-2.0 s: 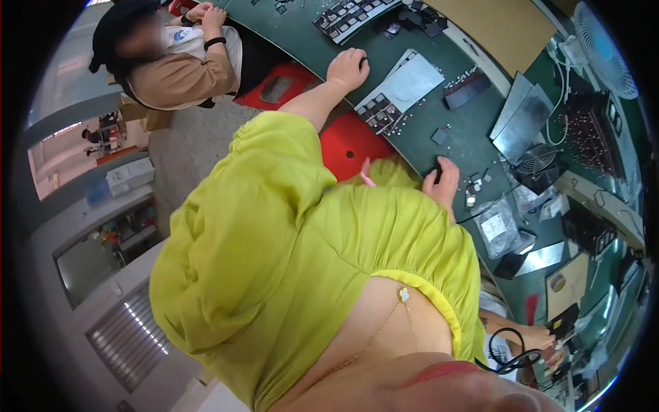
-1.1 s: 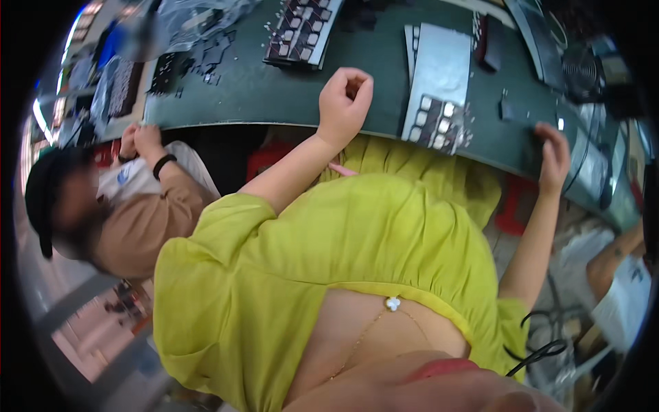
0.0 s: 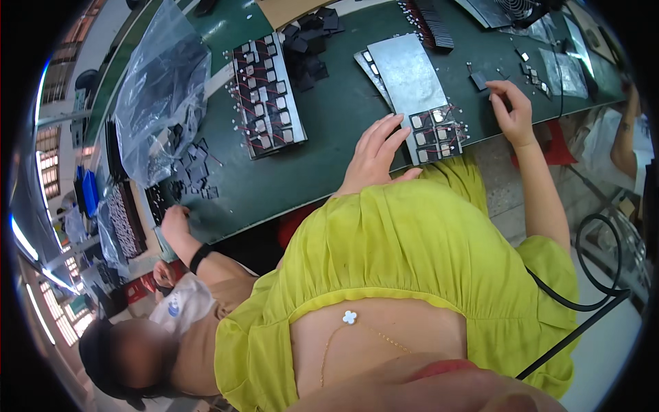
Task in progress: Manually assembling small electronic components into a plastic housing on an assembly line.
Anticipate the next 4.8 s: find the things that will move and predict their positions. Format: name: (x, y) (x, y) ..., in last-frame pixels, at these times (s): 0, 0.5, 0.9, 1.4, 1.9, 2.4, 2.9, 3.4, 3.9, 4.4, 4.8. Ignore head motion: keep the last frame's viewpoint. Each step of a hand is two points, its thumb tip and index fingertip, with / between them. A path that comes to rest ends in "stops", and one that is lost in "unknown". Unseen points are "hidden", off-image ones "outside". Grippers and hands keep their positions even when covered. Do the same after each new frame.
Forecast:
small black speaker with red wires: (440, 115) (440, 115) (454, 82) (424, 79) (378, 51) (384, 58) (370, 51) (383, 59) (343, 41) (321, 46) (344, 47)
left hand: (417, 169)/(408, 127) (423, 156)/(413, 115) (426, 148)/(412, 116) (418, 79)/(415, 61) (371, 44)/(372, 31) (388, 59)/(384, 50) (377, 51)/(372, 43) (392, 54)/(394, 42) (338, 38)/(338, 28) (315, 44)/(312, 37) (329, 51)/(328, 37)
right hand: (495, 99)/(489, 86) (455, 102)/(449, 89) (460, 77)/(458, 72) (437, 64)/(433, 59) (386, 34)/(386, 33) (391, 49)/(393, 48) (411, 7)/(409, 8) (342, 18)/(336, 14) (328, 26)/(330, 23) (350, 24)/(345, 18) (373, 55)/(368, 43)

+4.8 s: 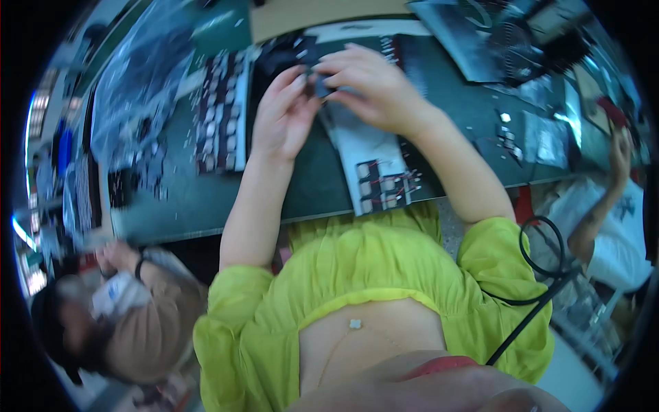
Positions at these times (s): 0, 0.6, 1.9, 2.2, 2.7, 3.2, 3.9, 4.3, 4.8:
small black speaker with red wires: (309, 81) (328, 83) (343, 80) (333, 90) (338, 92) (341, 87) (348, 85) (337, 84) (343, 84)
black square cover pad: (321, 84) (336, 82) (344, 78) (334, 89) (339, 91) (342, 86) (349, 84) (338, 83) (344, 84)
left hand: (294, 82)/(298, 66) (310, 74)/(314, 60) (332, 83)/(340, 67) (325, 85)/(336, 84) (331, 92)/(339, 72) (326, 87)/(337, 67) unknown
right hand: (338, 94)/(334, 81) (341, 96)/(348, 74) (354, 93)/(360, 83) (329, 109)/(339, 103) (347, 105)/(350, 101) (347, 97)/(352, 94) (352, 99)/(362, 95) (345, 100)/(357, 94) (339, 91)/(347, 95)

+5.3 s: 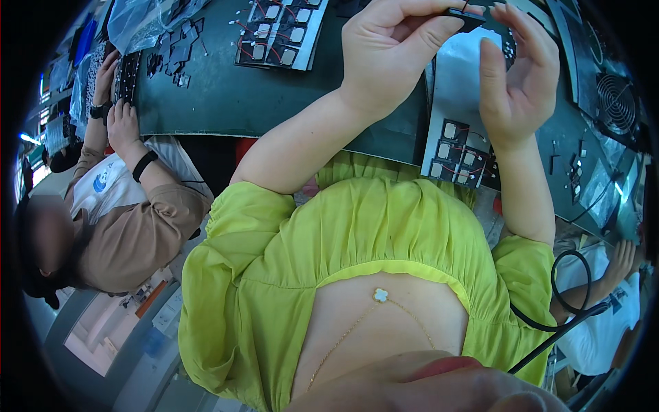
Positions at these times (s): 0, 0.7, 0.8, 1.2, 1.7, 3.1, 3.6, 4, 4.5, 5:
small black speaker with red wires: (465, 15) (472, 45) (472, 44) (466, 36) (467, 44) hidden hidden hidden hidden hidden
small black speaker with red wires: (454, 131) (454, 131) (454, 131) (454, 131) (454, 131) (454, 131) (454, 131) (454, 131) (454, 131) (474, 86)
black square cover pad: (466, 20) (473, 46) (473, 45) (466, 38) (466, 46) hidden hidden hidden hidden hidden
black padded speaker module: hidden hidden hidden hidden hidden (526, 127) (519, 88) (525, 82) hidden hidden
left hand: (455, 31)/(462, 10) (461, 42)/(479, 25) (460, 41)/(478, 23) (435, 35)/(433, 8) (449, 39)/(458, 32) unknown
right hand: (466, 43)/(498, 42) (451, 52)/(470, 20) (456, 53)/(477, 26) (449, 47)/(474, 28) (463, 52)/(472, 43) (523, 133)/(538, 132) (517, 104)/(528, 96) (519, 95)/(527, 87) (473, 134)/(479, 125) (490, 86)/(494, 86)

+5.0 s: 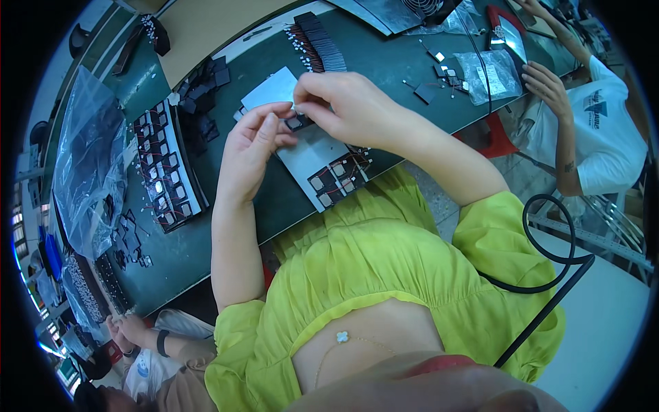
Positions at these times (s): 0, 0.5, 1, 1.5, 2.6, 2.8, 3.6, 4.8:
small black speaker with red wires: (298, 121) (256, 107) (266, 107) (269, 116) (228, 114) (218, 114) (235, 111) (235, 98)
black square cover pad: hidden hidden hidden hidden hidden hidden (242, 96) (252, 73)
left hand: (270, 115)/(284, 105) (250, 111)/(252, 99) (270, 105)/(275, 91) (280, 109)/(278, 95) (221, 114)/(220, 103) (213, 112)/(212, 102) (229, 109)/(229, 99) (235, 91)/(236, 86)
right hand: (305, 108)/(307, 106) (271, 93)/(267, 90) (286, 88)/(285, 88) (283, 96)/(282, 98) (222, 63)/(225, 60) (240, 91)/(237, 85) (257, 110)/(238, 92) (260, 85)/(247, 67)

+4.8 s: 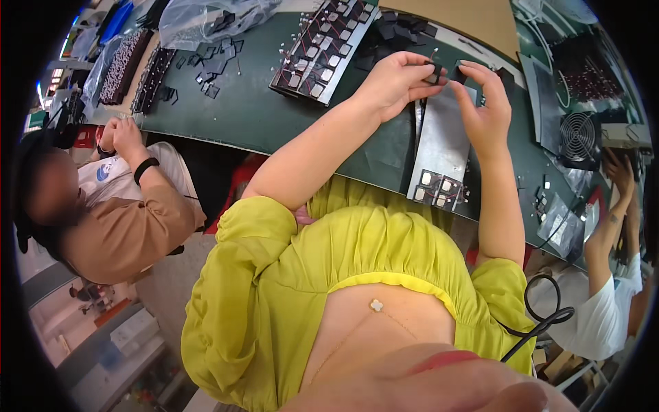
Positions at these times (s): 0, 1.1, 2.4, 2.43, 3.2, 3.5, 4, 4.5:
small black speaker with red wires: (433, 74) (449, 86) (467, 80) (482, 82) hidden hidden hidden hidden
small black speaker with red wires: (450, 185) (450, 185) (450, 185) (450, 185) (450, 185) (450, 185) (459, 187) (461, 142)
black square cover pad: (458, 75) (452, 86) (467, 81) (483, 82) hidden hidden hidden hidden
left hand: (430, 68)/(429, 65) (438, 84)/(449, 76) (436, 77)/(441, 67) (434, 75)/(439, 65) (418, 59)/(425, 59) (412, 54)/(421, 55) (465, 130)/(469, 131) (472, 146)/(474, 148)
right hand: (453, 86)/(461, 69) (445, 100)/(446, 82) (465, 98)/(473, 87) (479, 106)/(486, 94) (491, 167)/(498, 161) (464, 185)/(467, 183) (479, 193)/(480, 190) (475, 152)/(473, 144)

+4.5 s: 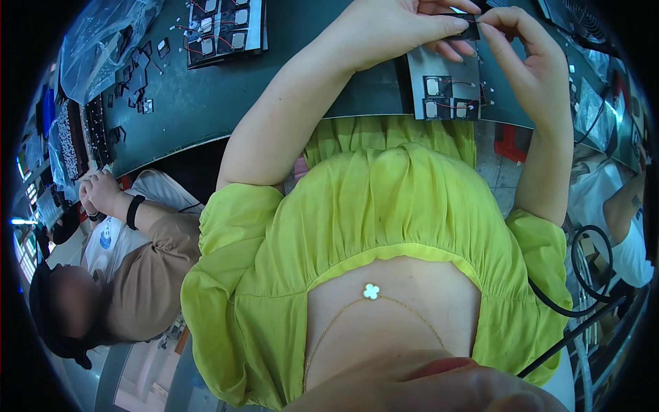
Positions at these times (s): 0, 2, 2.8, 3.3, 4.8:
small black speaker with red wires: (463, 27) (456, 20) outside outside outside
left hand: (479, 30)/(481, 32) (464, 18)/(468, 12) outside outside outside
right hand: (483, 37)/(477, 27) (473, 25)/(474, 25) outside outside outside

